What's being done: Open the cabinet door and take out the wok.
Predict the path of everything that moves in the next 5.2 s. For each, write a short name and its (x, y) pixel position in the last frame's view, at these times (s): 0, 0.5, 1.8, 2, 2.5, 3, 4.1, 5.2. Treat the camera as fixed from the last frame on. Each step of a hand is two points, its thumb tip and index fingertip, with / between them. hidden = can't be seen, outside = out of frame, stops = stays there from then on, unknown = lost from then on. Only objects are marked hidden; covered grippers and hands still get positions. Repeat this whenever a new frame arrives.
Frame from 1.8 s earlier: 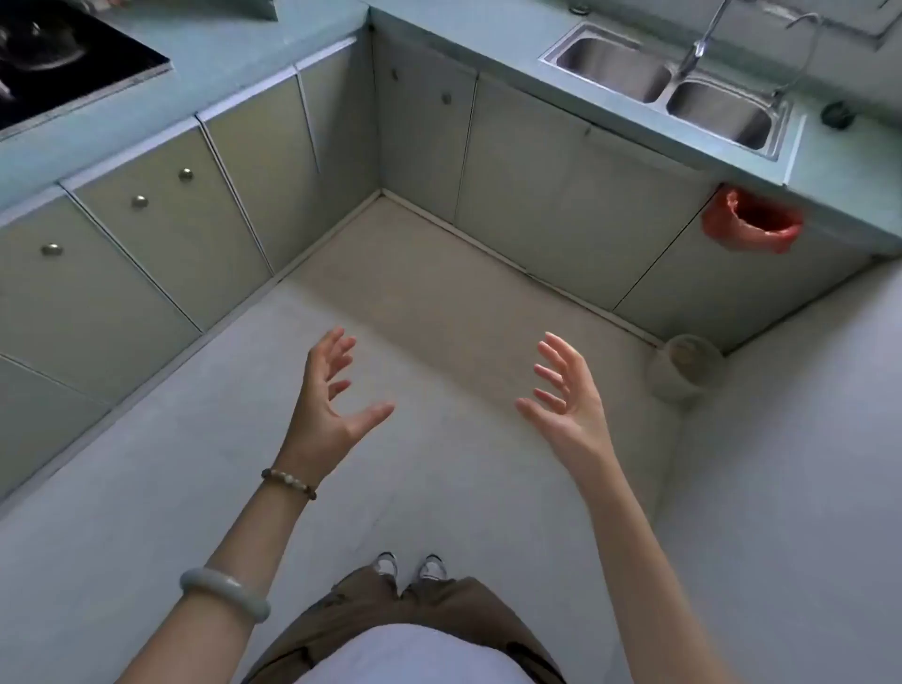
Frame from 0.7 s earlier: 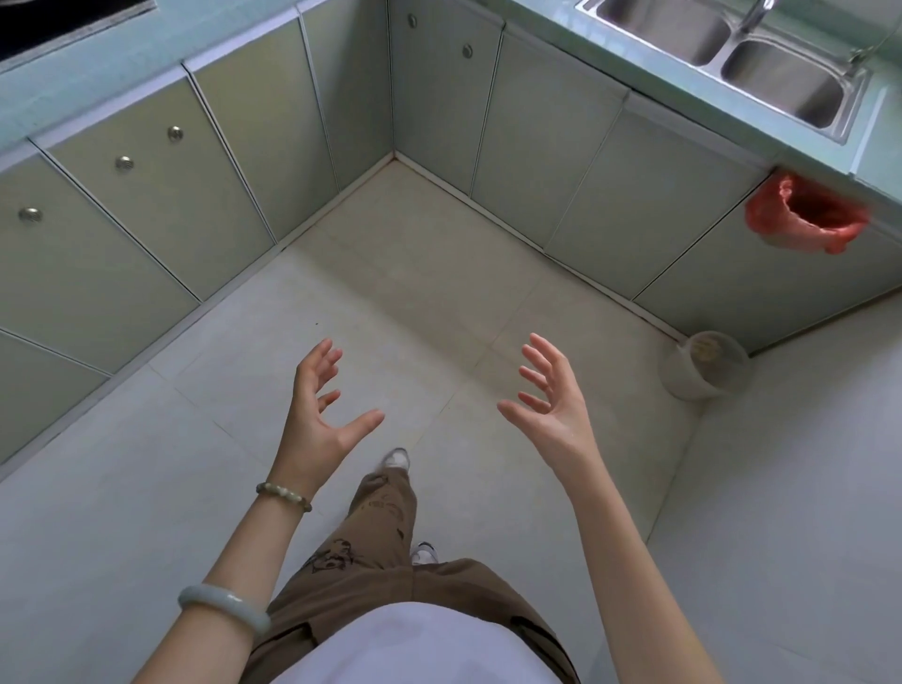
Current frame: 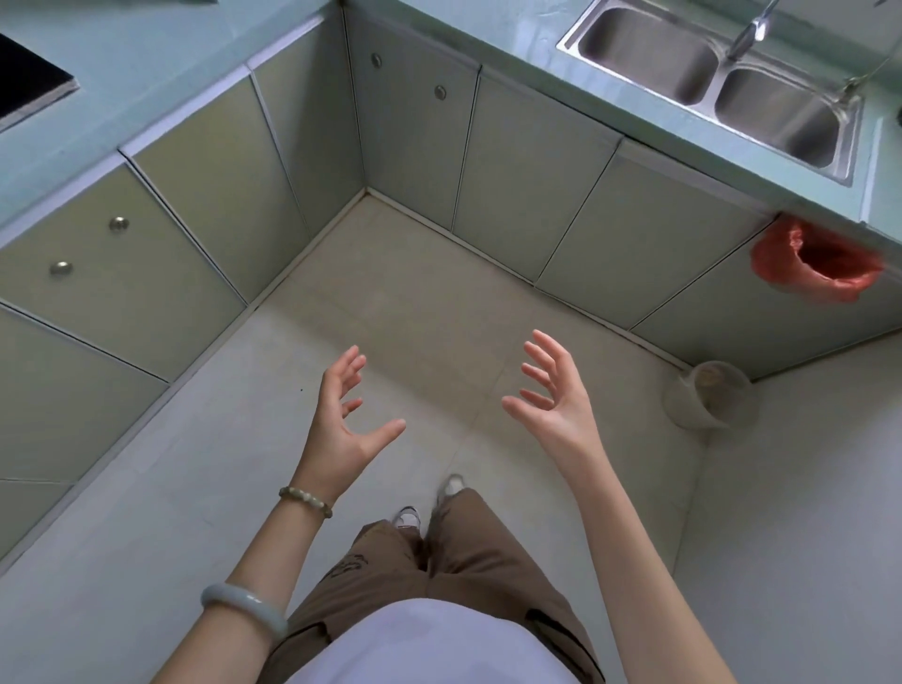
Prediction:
left hand: (404, 423)/(362, 348) (437, 268)/(393, 218) (337, 46)/(282, 26) (318, 39)/(261, 24) (308, 39)/(254, 38) (313, 53)/(262, 53) (310, 178)/(269, 174) (251, 80)/(231, 71)
right hand: (504, 399)/(529, 332) (520, 244)/(534, 190) (386, 27)/outside (362, 17)/outside outside (350, 21)/(326, 8) (333, 143)/(319, 117) (289, 86)/(272, 55)

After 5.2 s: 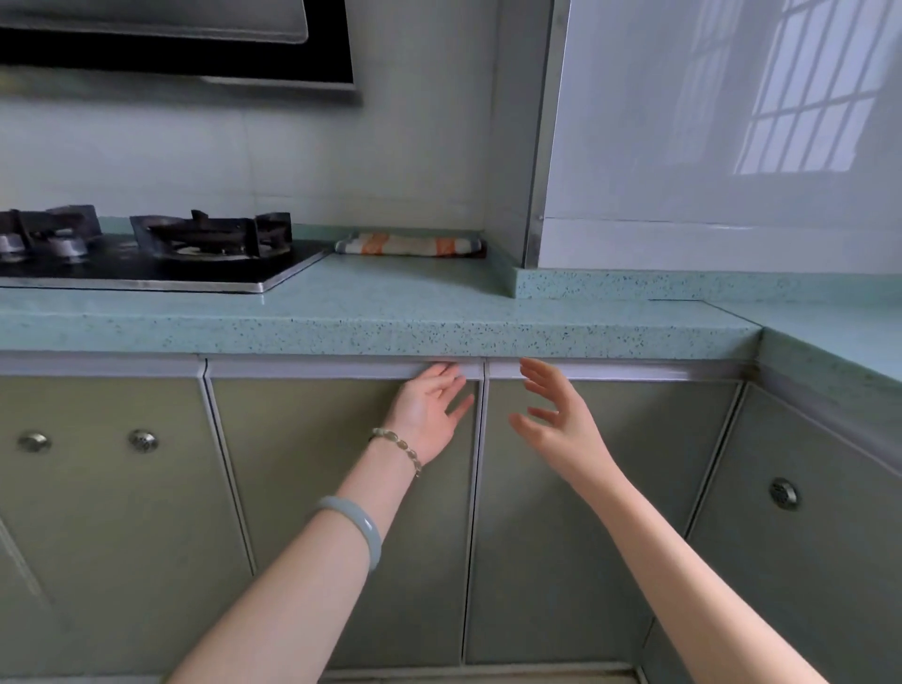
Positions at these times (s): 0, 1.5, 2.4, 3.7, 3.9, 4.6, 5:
olive-green cabinet door with silver trim: (345, 508) (126, 651) (180, 568) stops
olive-green cabinet door with silver trim: (585, 515) (585, 515) (585, 515) (600, 594) (634, 649) (791, 642) (821, 669)
left hand: (457, 379)/(451, 360) outside (178, 590)/(183, 514) (542, 559)/(526, 562) (586, 616)/(565, 621) outside outside
right hand: (515, 419)/(518, 362) outside (373, 555)/(319, 491) (553, 512)/(536, 494) (606, 567)/(580, 537) outside outside

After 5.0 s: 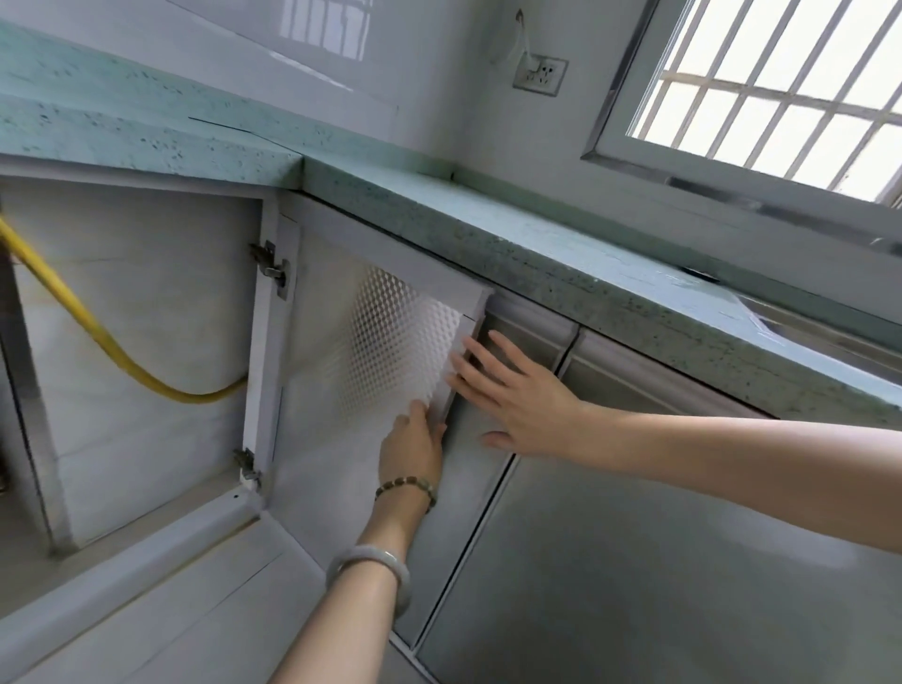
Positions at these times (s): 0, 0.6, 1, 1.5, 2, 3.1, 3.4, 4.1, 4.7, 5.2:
olive-green cabinet door with silver trim: (359, 395) (450, 284) stops
left hand: (440, 417)/(427, 419) (316, 449)/(310, 431) outside outside outside outside outside outside outside unknown
right hand: (483, 432)/(458, 364) (380, 415)/(374, 371) (89, 492)/(83, 440) outside outside outside outside outside outside unknown

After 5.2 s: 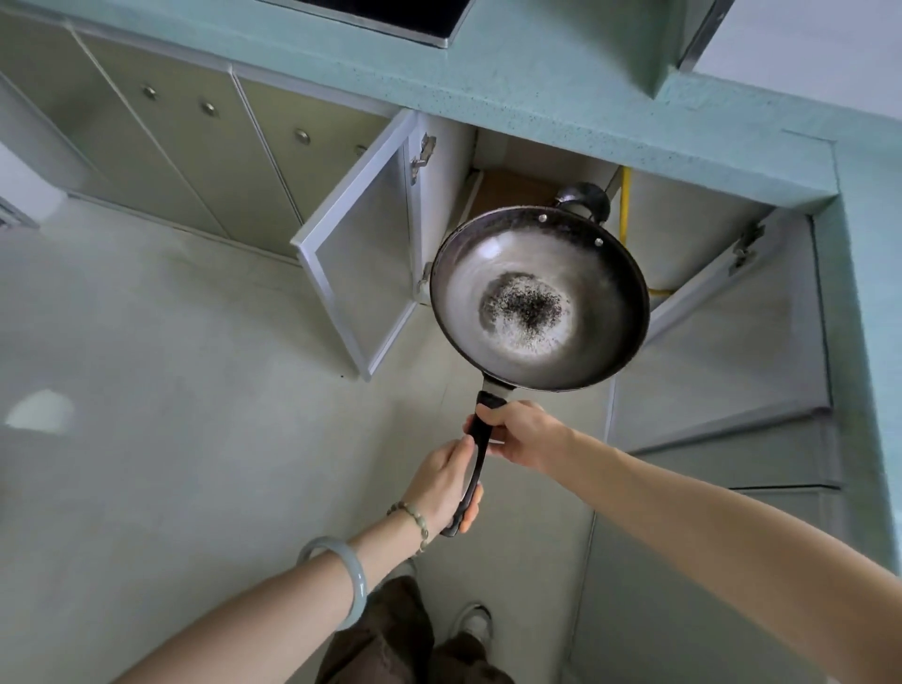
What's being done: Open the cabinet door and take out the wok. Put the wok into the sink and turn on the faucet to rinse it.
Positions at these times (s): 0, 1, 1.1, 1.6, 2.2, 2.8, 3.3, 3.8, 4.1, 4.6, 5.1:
black wok with long handle: (538, 299) outside outside outside outside outside outside outside outside outside outside
left hand: (470, 437)/(475, 468) (893, 483)/(862, 542) outside/(893, 525) outside outside outside outside outside outside outside outside
right hand: (475, 415)/(474, 417) (876, 448)/(866, 455) outside outside outside outside outside outside outside outside outside

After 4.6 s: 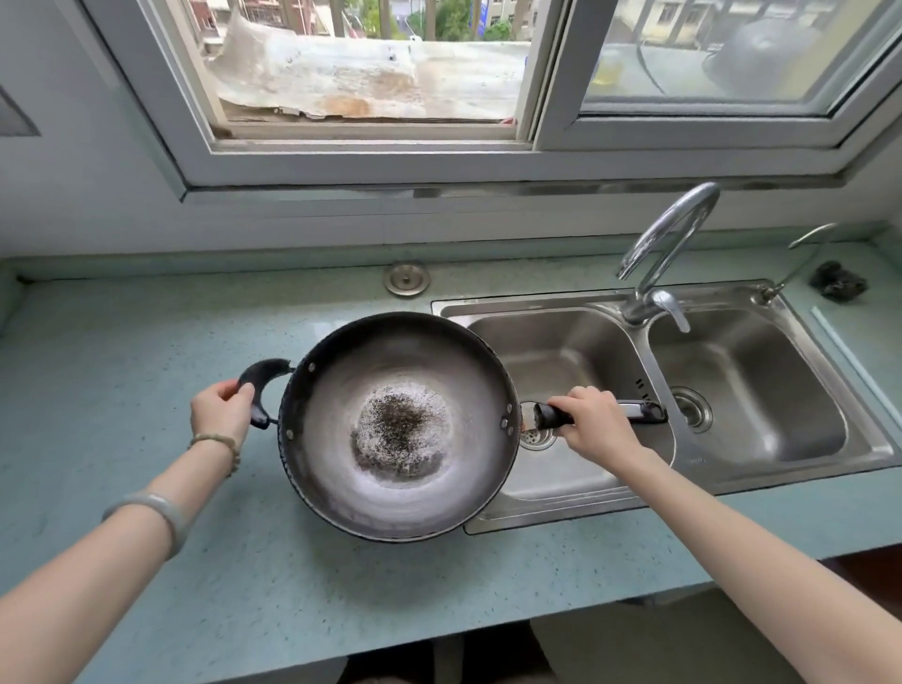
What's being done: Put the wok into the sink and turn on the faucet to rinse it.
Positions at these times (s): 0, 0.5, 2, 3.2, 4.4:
black wok with long handle: (399, 426) (532, 397) (547, 403) (552, 402) (554, 398)
left hand: (248, 388)/(249, 384) (416, 341)/(392, 329) (467, 332)/(452, 322) (477, 331)/(459, 315) (471, 353)/(451, 318)
right hand: (565, 430)/(551, 408) (688, 436)/(670, 411) (672, 313)/(659, 323) (589, 304)/(584, 300) (506, 439)/(488, 425)

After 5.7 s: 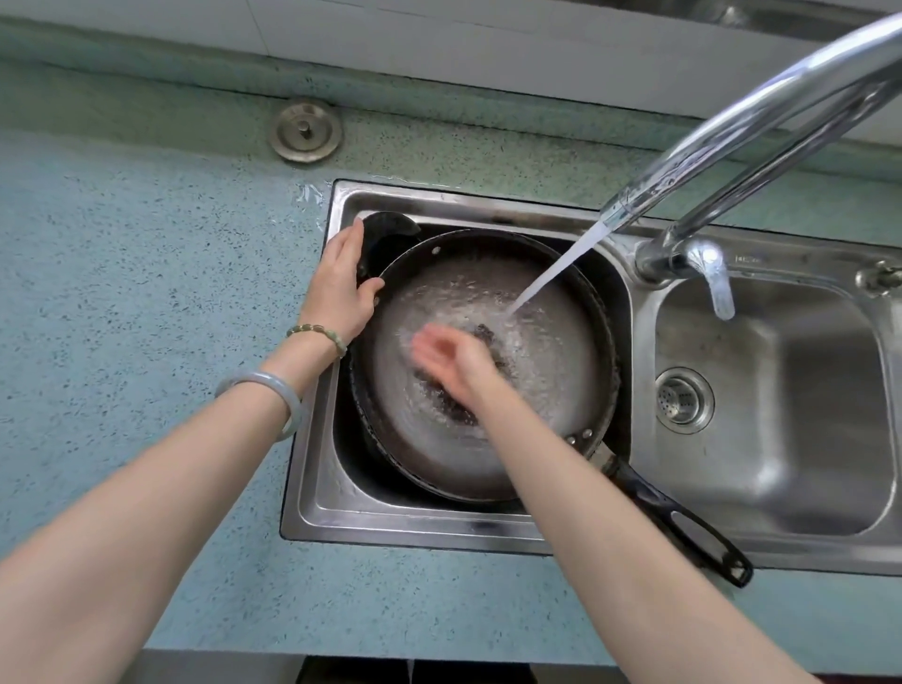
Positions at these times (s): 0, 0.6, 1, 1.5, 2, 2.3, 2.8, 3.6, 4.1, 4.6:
black wok with long handle: (483, 367) (483, 365) (479, 366) (478, 370) (522, 341) (533, 338) (527, 322) (535, 389) (602, 403) (669, 455)
left hand: (377, 278)/(355, 216) (377, 276)/(354, 214) (379, 275)/(358, 217) (378, 244)/(358, 212) (369, 250)/(358, 220) (359, 281)/(351, 249) (341, 275)/(329, 254) (373, 257)/(379, 262) (451, 279)/(452, 282) (545, 265)/(526, 298)
right hand: (427, 335)/(417, 334) (483, 287)/(460, 303) (529, 404)/(521, 410) (602, 494)/(639, 475) (689, 483)/(704, 473) (692, 468)/(722, 467) (672, 457)/(696, 454) (821, 526)/(837, 510) outside unknown

